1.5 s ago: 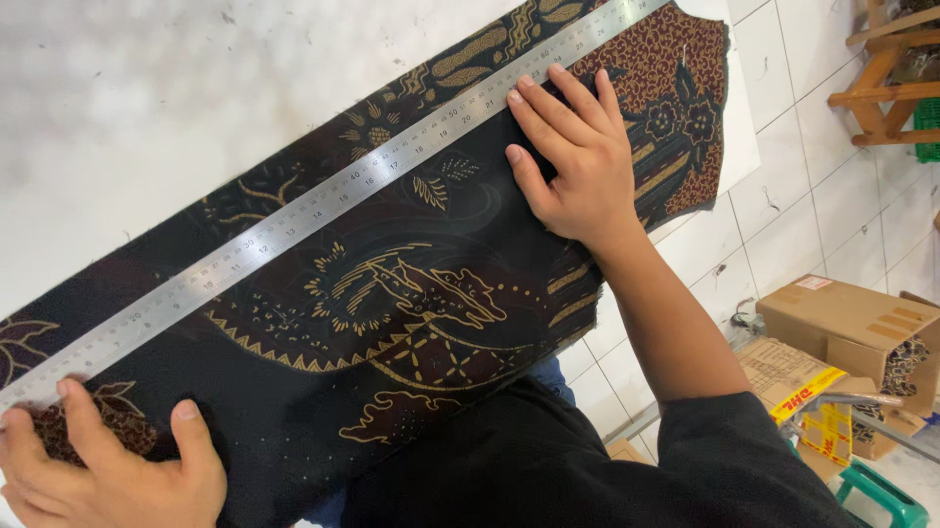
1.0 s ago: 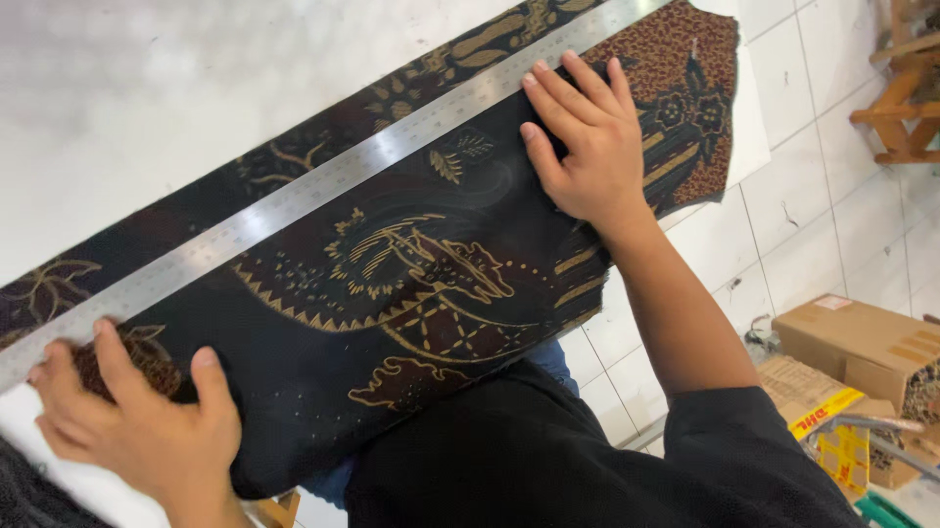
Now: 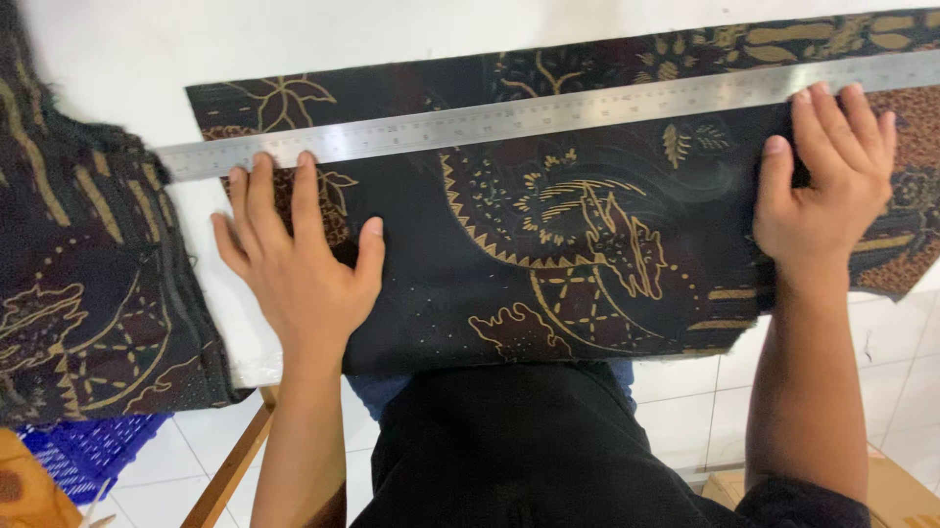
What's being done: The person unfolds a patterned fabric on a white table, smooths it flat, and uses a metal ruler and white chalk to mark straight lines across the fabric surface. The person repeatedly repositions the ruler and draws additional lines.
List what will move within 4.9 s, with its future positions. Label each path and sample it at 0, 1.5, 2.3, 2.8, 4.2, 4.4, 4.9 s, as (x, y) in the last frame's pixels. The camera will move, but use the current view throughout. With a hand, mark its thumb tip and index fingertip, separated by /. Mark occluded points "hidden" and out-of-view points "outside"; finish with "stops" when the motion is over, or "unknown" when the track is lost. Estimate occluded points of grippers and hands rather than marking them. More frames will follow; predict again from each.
long metal ruler: (551, 114) (525, 113) (574, 99) (549, 95) (573, 70) (626, 65) (629, 81)
left hand: (374, 218)/(307, 158) (378, 217)/(309, 156) (368, 212)/(298, 147) (353, 205)/(278, 140) (537, 191)/(499, 106) (565, 187)/(527, 90) (554, 198)/(516, 106)
right hand: (783, 153)/(798, 96) (805, 141)/(825, 94) (793, 141)/(799, 93) (780, 126)/(800, 80) (786, 110)/(804, 64) (796, 105)/(815, 59) unknown

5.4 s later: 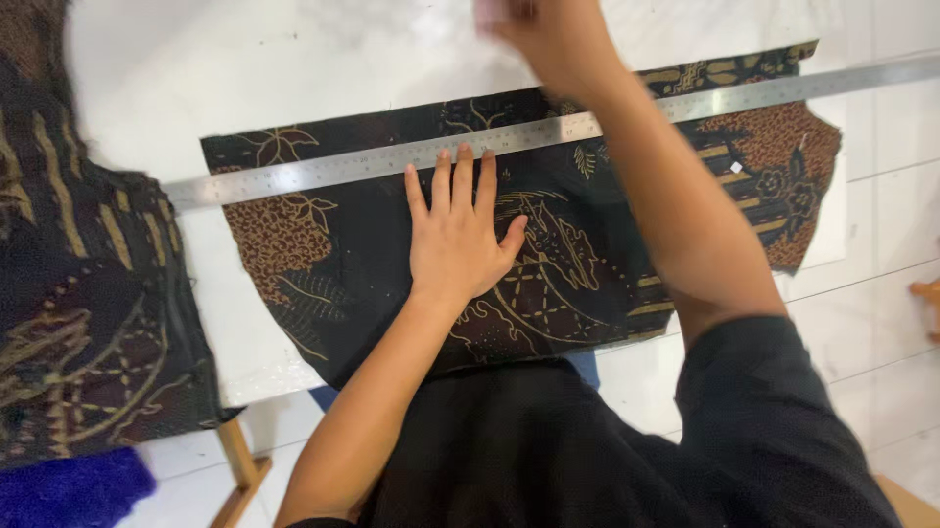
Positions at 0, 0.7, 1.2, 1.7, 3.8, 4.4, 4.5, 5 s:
long metal ruler: (543, 133) (491, 131) (542, 131) (507, 157) (564, 124) (588, 122) stops
white tailor's chalk: (488, 15) (493, 113) (379, 141) (217, 188) (849, 84) (752, 135) stops
left hand: (522, 217)/(485, 148) (522, 207)/(475, 143) (524, 217)/(480, 154) (510, 228)/(481, 166) (536, 209)/(503, 136) (523, 190)/(502, 136) (520, 189)/(497, 139) (515, 187)/(499, 142)
right hand: (485, 40)/(488, 31) (506, 111)/(492, 102) (384, 145)/(372, 134) (229, 189)/(215, 180) (818, 99)/(829, 93) (747, 136)/(754, 121) stops

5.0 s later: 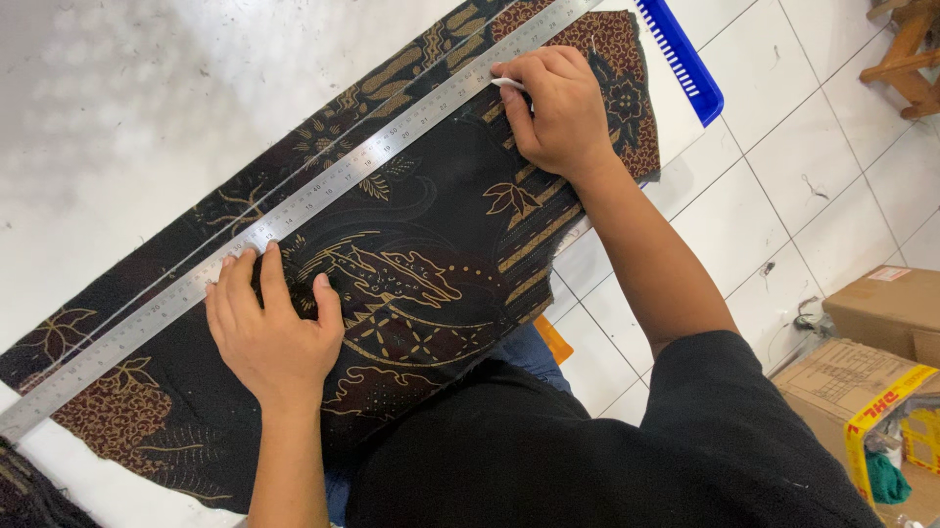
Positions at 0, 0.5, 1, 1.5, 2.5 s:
long metal ruler: (335, 180) (328, 173) (320, 172) (311, 187) (323, 190)
white tailor's chalk: (507, 82) (503, 84) (503, 80) (406, 93) hidden
left hand: (319, 277)/(273, 250) (317, 277)/(266, 244) (321, 276)/(260, 243) (330, 279)/(268, 238) (348, 286)/(278, 242)
right hand: (507, 85)/(503, 74) (501, 85)/(495, 64) (505, 83)/(494, 66) (423, 89)/(418, 87) unknown

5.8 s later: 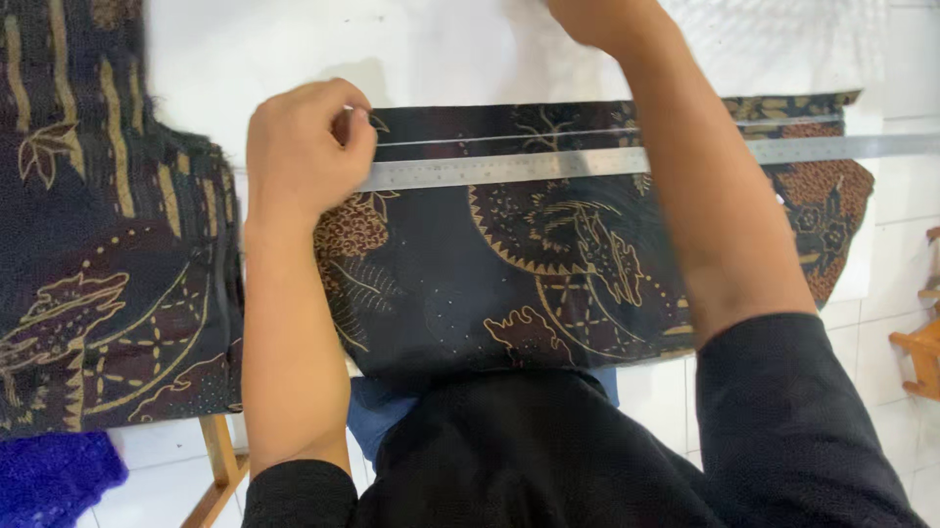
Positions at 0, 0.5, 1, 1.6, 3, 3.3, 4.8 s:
long metal ruler: (587, 163) (587, 163) (587, 163) (566, 141) (565, 123) (563, 121) (612, 132)
white tailor's chalk: hidden hidden hidden (781, 140) (791, 121) (783, 123) (772, 146)
left hand: (358, 117)/(359, 115) (353, 106)/(351, 107) (316, 88)/(315, 105) (412, 227)/(360, 178) (422, 211)/(352, 163) (416, 205)/(343, 159) unknown

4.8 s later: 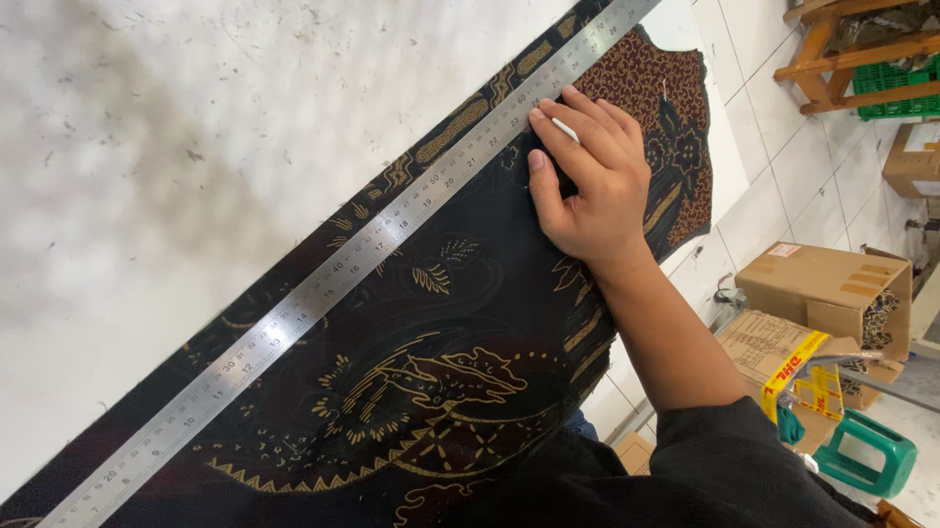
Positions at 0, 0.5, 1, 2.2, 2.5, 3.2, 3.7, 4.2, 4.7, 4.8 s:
long metal ruler: (360, 252) (350, 259) (329, 278) (256, 320) (245, 321) (253, 299) (250, 288) (286, 268) (294, 274) (297, 271)
white tailor's chalk: (564, 129) (564, 130) (561, 118) hidden hidden (550, 76) (540, 73) (530, 93) (550, 104) (553, 103)
right hand: (536, 151)/(532, 115) (538, 149)/(533, 116) (543, 142)/(531, 111) (554, 116)/(537, 106) (543, 115)/(526, 91) (546, 115)/(525, 87) (542, 114)/(519, 86) (524, 121)/(502, 102) (534, 122)/(528, 97) (532, 121)/(527, 95)

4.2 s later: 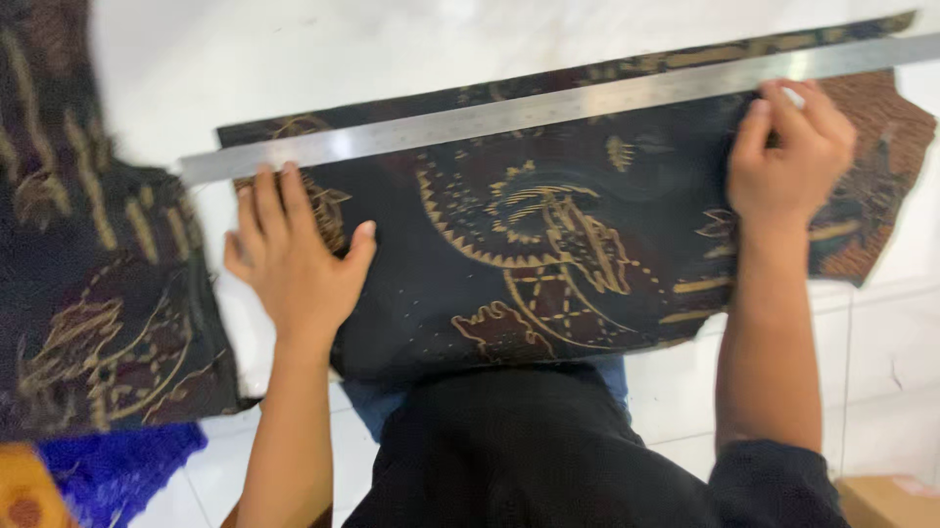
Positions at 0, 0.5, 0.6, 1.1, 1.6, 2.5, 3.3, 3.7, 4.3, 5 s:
long metal ruler: (558, 106) (557, 115) (560, 113) (554, 113) (558, 96) (571, 96) (533, 103) (488, 128) (538, 102) (560, 109)
white tailor's chalk: (793, 97) (803, 116) (805, 116) (803, 115) (807, 85) (601, 72) (344, 122) (224, 161) (379, 105) (586, 85)
left hand: (368, 228)/(288, 167) (360, 224)/(289, 170) (362, 224)/(288, 164) (403, 210)/(330, 157) (522, 192)/(481, 120) (525, 197)/(483, 120) (510, 205)/(465, 147) (494, 218)/(456, 149) (504, 203)/(455, 135) (498, 199)/(462, 127)
right hand: (772, 118)/(765, 96) (780, 123)/(788, 102) (778, 122)/(788, 100) (777, 122)/(784, 101) (771, 102)/(773, 76) (611, 70)/(605, 60) (354, 125)/(342, 113) (234, 163)/(224, 156) (390, 107)/(371, 92) (595, 95)/(592, 77)

